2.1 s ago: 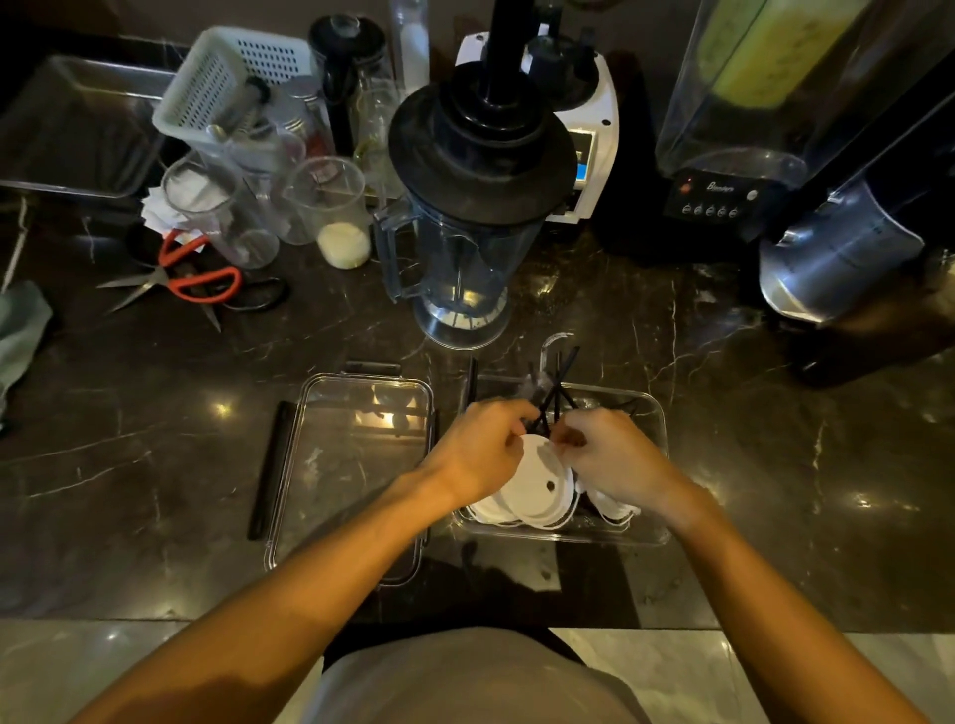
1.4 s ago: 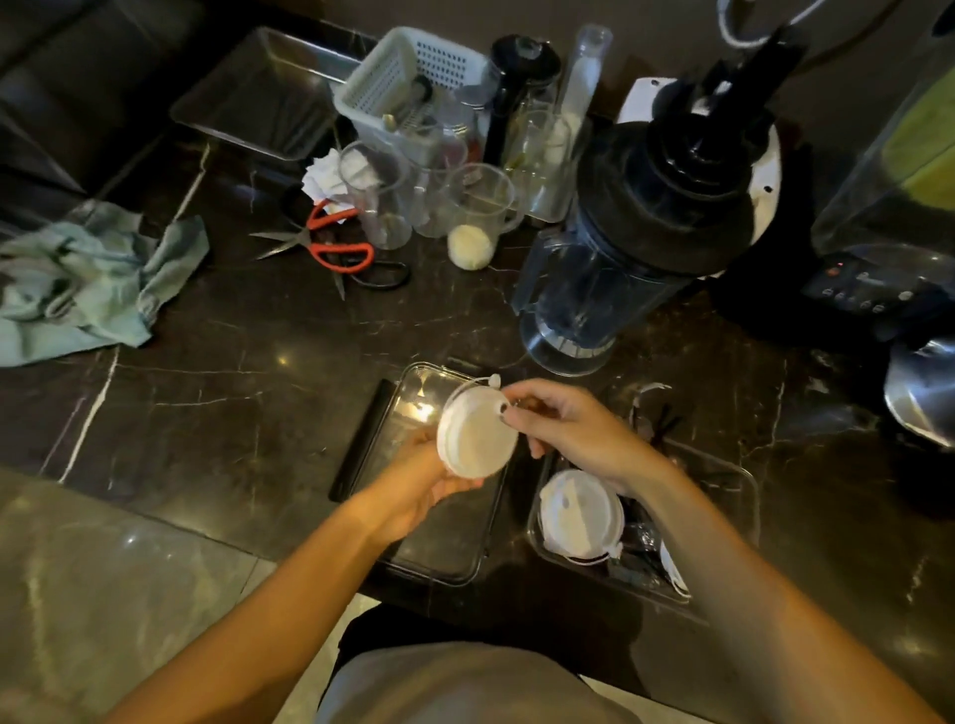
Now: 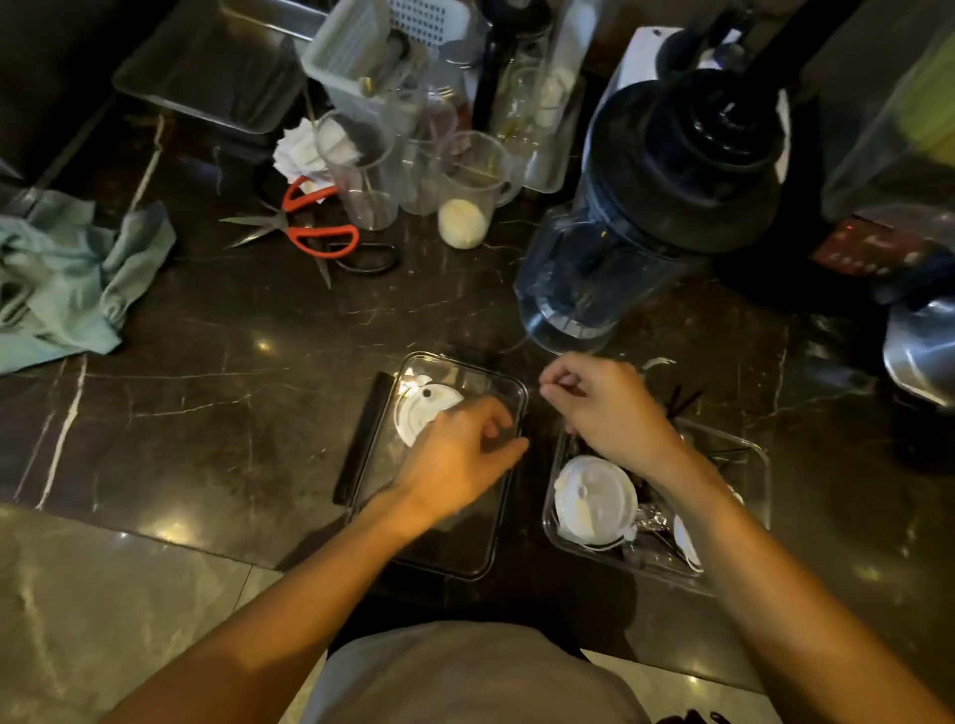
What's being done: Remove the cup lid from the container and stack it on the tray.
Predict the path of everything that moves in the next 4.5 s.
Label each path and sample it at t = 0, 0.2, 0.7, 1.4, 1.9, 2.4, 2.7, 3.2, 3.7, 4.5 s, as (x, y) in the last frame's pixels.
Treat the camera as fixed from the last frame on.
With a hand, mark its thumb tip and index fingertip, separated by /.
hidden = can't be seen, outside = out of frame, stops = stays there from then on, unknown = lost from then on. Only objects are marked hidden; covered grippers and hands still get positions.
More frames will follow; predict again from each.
white cup lid: (594, 499) (594, 499) (595, 505) (632, 455) (549, 447) (509, 412) (503, 378) (506, 384) (502, 405) (470, 427)
white cup lid: hidden hidden hidden hidden (521, 456) (448, 423) (437, 410) (451, 410) (463, 436) (465, 434)
left hand: (528, 441)/(514, 426) (582, 479)/(571, 452) (583, 489)/(582, 447) (598, 434)/(595, 431) (527, 395)/(568, 411) (428, 376)/(483, 383) (420, 405)/(441, 383) (441, 422)/(451, 394) (427, 396)/(466, 396) (435, 414)/(457, 399)
right hand: (550, 389)/(547, 389) (601, 448)/(603, 440) (601, 503)/(611, 485) (657, 459)/(636, 450) (561, 436)/(560, 403) (495, 434)/(508, 385) (488, 390)/(501, 365) (498, 385)/(494, 383) (475, 430)/(505, 374) (454, 445)/(483, 384)

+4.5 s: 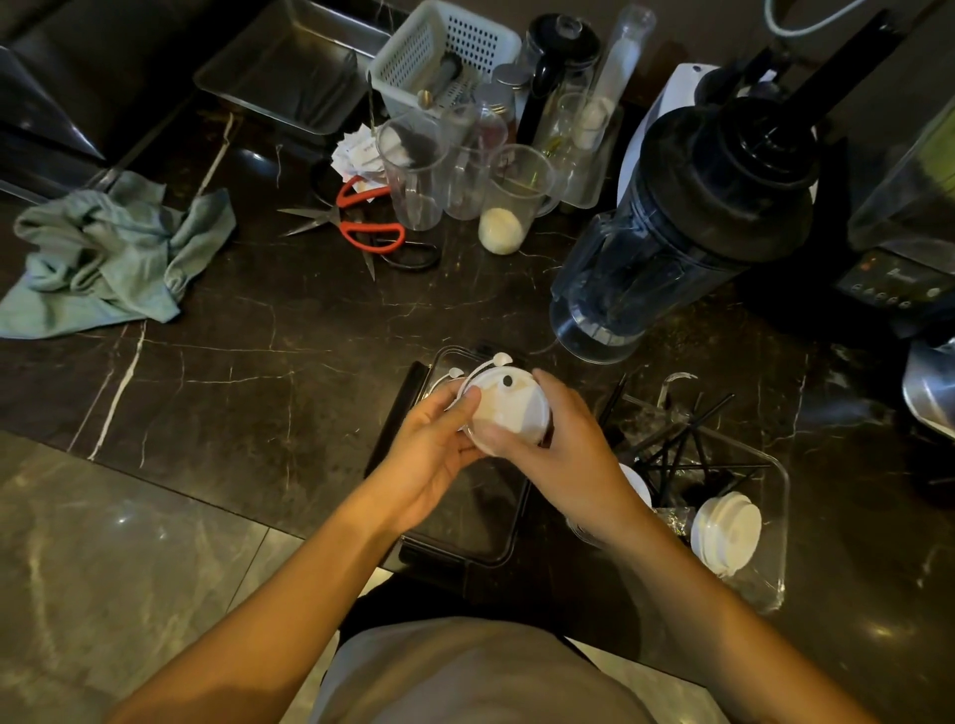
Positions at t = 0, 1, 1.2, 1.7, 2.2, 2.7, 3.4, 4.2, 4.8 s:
white cup lid: (507, 411) (464, 407) (464, 406) (465, 408) (471, 414) (478, 418) (478, 418) hidden hidden
white cup lid: (501, 418) (463, 412) (463, 410) (465, 412) (471, 418) (477, 422) (477, 422) hidden hidden
white cup lid: (633, 485) (633, 485) (633, 485) (633, 485) (633, 485) (633, 485) (670, 466) (494, 423) (473, 417)
left hand: (474, 397)/(494, 386) (449, 405)/(436, 394) (447, 397)/(439, 396) (450, 394)/(432, 376) (455, 402)/(436, 387) (624, 454)/(630, 430) (628, 461)/(654, 432) (469, 420)/(452, 417) (455, 415)/(440, 410)
right hand: (491, 426)/(520, 373) (489, 382)/(487, 381) (489, 381)/(487, 379) (489, 381)/(490, 386) (495, 396)/(496, 403) (638, 465)/(645, 469) (690, 461)/(673, 456) (518, 404)/(521, 407) (498, 397)/(500, 397)

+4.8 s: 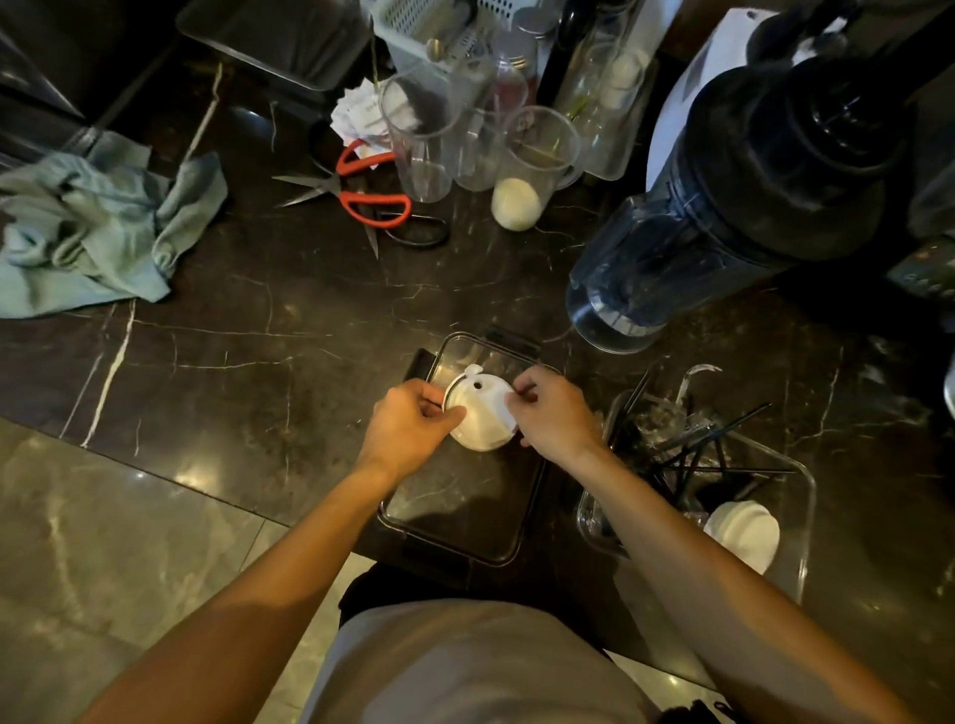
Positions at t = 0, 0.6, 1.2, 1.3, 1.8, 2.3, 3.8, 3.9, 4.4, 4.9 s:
white cup lid: (743, 534) (743, 534) (740, 557) (756, 557) (725, 432) (625, 361) (540, 326) (518, 342) (482, 409) (484, 412)
white cup lid: hidden hidden (741, 572) (751, 570) (679, 461) (538, 388) (483, 419) (483, 419) hidden hidden
left hand: (462, 409)/(446, 403) (639, 421)/(632, 402) (743, 568)/(730, 542) (750, 562)/(740, 540) (678, 456)/(665, 400) (520, 386)/(527, 369) (484, 332)/(492, 334) (476, 340)/(474, 330) (467, 412)/(449, 403) (473, 417)/(449, 390)
right hand: (508, 390)/(509, 391) (693, 415)/(682, 405) (755, 551)/(732, 515) (761, 549)/(752, 522) (737, 427)/(722, 420) (636, 359)/(635, 345) (564, 331)/(557, 317) (546, 341)/(530, 334) (507, 390)/(499, 394) (508, 388)/(519, 388)

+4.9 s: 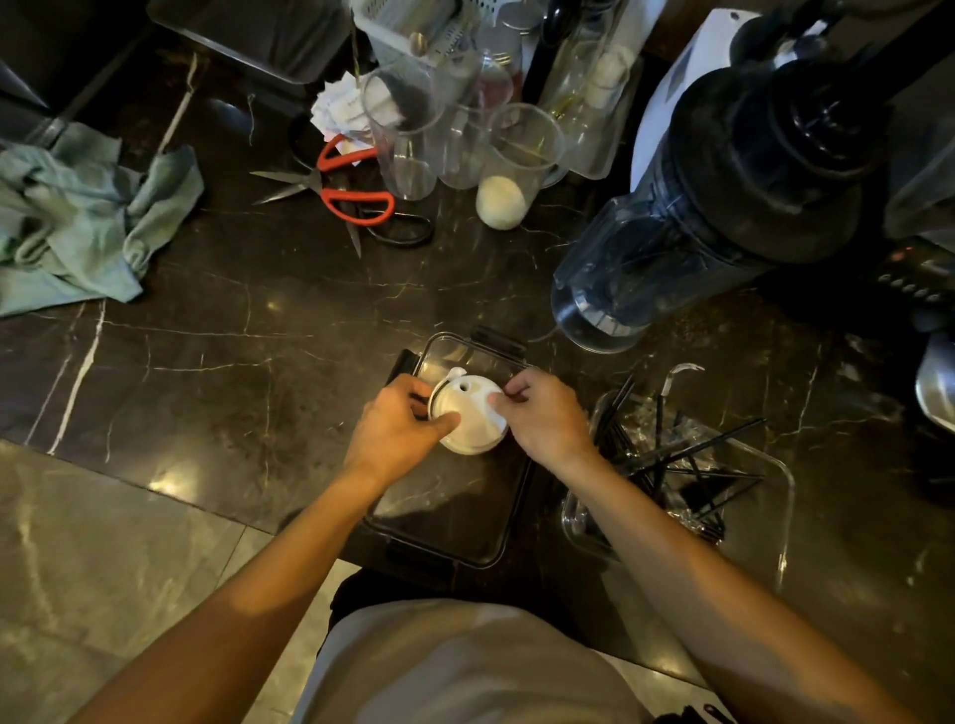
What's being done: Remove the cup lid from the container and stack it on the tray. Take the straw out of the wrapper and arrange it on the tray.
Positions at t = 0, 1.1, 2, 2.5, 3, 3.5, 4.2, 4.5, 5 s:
bundle of black straws: (675, 455) (716, 485) (723, 469) (836, 476) (804, 475) (723, 456) (692, 454) (704, 457) (772, 488)
bunch of black straws: hidden hidden hidden hidden hidden (710, 487) (721, 485) (737, 493) (776, 480)
single black straw: hidden hidden hidden hidden hidden hidden hidden (710, 420) (801, 377)
left hand: (458, 419)/(433, 392) (677, 484)/(672, 475) (663, 464)/(679, 454) (680, 459)/(676, 435) (724, 489)/(736, 476) (690, 465)/(691, 475) (657, 463)/(669, 468) (672, 463)/(684, 469) (734, 485)/(748, 502)
right hand: (492, 389)/(504, 389) (677, 494)/(682, 480) (672, 475)/(664, 463) (778, 440)/(754, 452) (745, 441)/(727, 460) (681, 506)/(686, 506) (699, 479)/(709, 480) (734, 468)/(712, 486) (770, 448)/(749, 462)

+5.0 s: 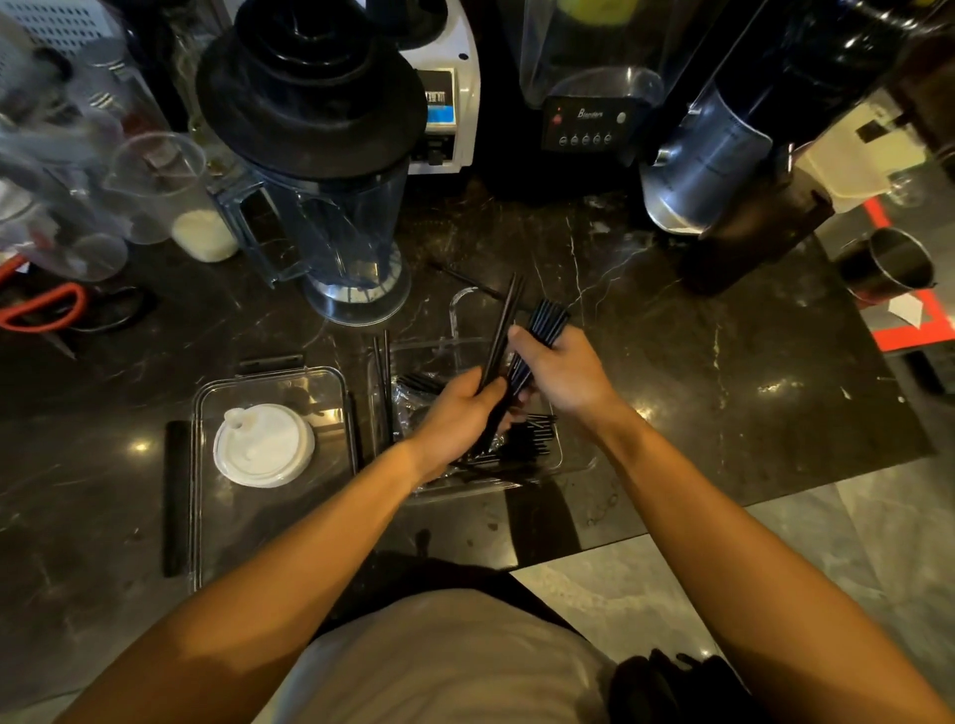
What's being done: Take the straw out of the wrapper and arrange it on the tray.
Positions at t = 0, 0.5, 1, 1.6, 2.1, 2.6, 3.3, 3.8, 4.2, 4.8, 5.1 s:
bundle of black straws: (494, 363) (484, 391) (482, 404) (451, 433) (411, 422) (408, 416) (413, 414) (428, 418) (413, 404) (417, 401) (414, 394)
bunch of black straws: (528, 439) (528, 439) (528, 439) (528, 439) (528, 439) (489, 427) (501, 393) (526, 364) (562, 346) (449, 380) (439, 395)
left hand: (502, 374)/(521, 381) (494, 399)/(505, 400) (500, 418)/(521, 415) (472, 399)/(487, 385) (425, 388)/(445, 367) (422, 384)/(441, 363) (425, 384)/(444, 363) (443, 388)/(461, 370) (421, 373)/(432, 353) (415, 360)/(437, 353) (431, 345)/(442, 337)
right hand: (512, 328)/(504, 348) (483, 329)/(480, 348) (493, 300)/(466, 315) (507, 324)/(491, 335) (503, 463)/(510, 408) (500, 447)/(504, 425) (531, 410)/(526, 411) (577, 395)/(580, 399) (578, 382)/(582, 386) (456, 415)/(456, 427) (435, 426)/(436, 450)

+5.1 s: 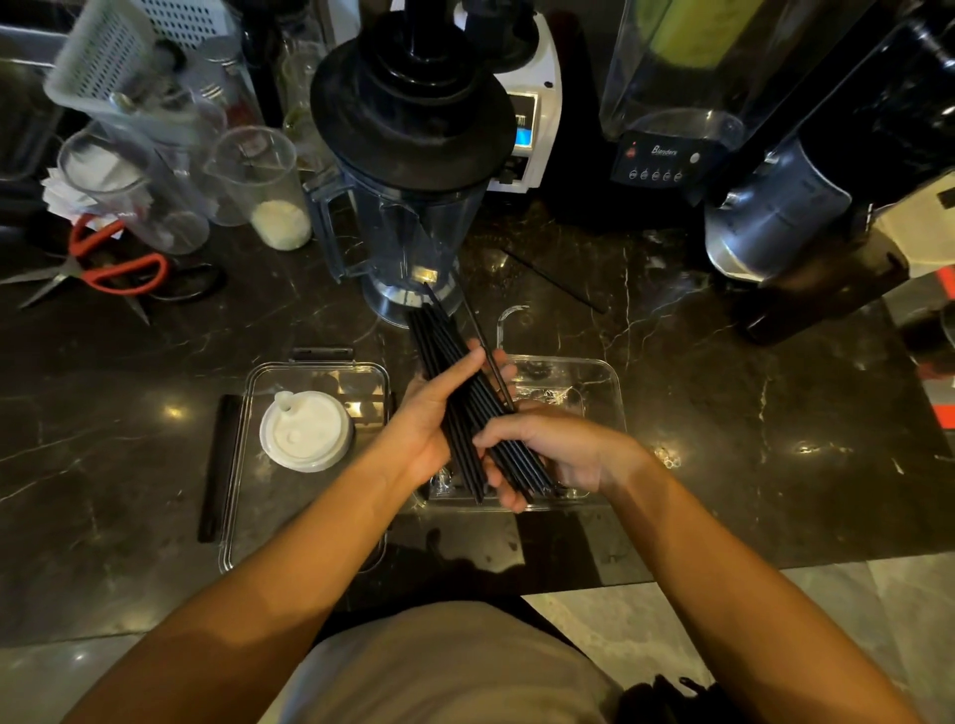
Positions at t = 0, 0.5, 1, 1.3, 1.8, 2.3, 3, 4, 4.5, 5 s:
bundle of black straws: (460, 403) (468, 392) (476, 378) (459, 378) (355, 378) (334, 389) (395, 381) (473, 378) (397, 374) (320, 401)
few black straws: (443, 399) (443, 399) (443, 399) (443, 399) (443, 399) (430, 420) (586, 302) (590, 265) (634, 283) (378, 390)
single black straw: (551, 278) (551, 278) (551, 278) (551, 278) (551, 278) (551, 278) (551, 278) (557, 265) (600, 277) (421, 383)
left hand: (484, 358)/(492, 351) (483, 362)/(483, 342) (502, 355)/(506, 336) (477, 349)/(488, 347) (374, 352)/(375, 337) (352, 362)/(353, 346) (414, 355)/(417, 340) (493, 357)/(497, 341) (414, 352)/(422, 336) (344, 383)/(350, 369)
right hand: (476, 438)/(474, 461) (504, 401)/(476, 428) (571, 396)/(504, 395) (551, 380)/(498, 391) (508, 444)/(498, 417) (434, 428)/(432, 415) (564, 295)/(551, 306) (565, 295)/(573, 300) (580, 297)/(575, 311) (402, 363)/(401, 388)

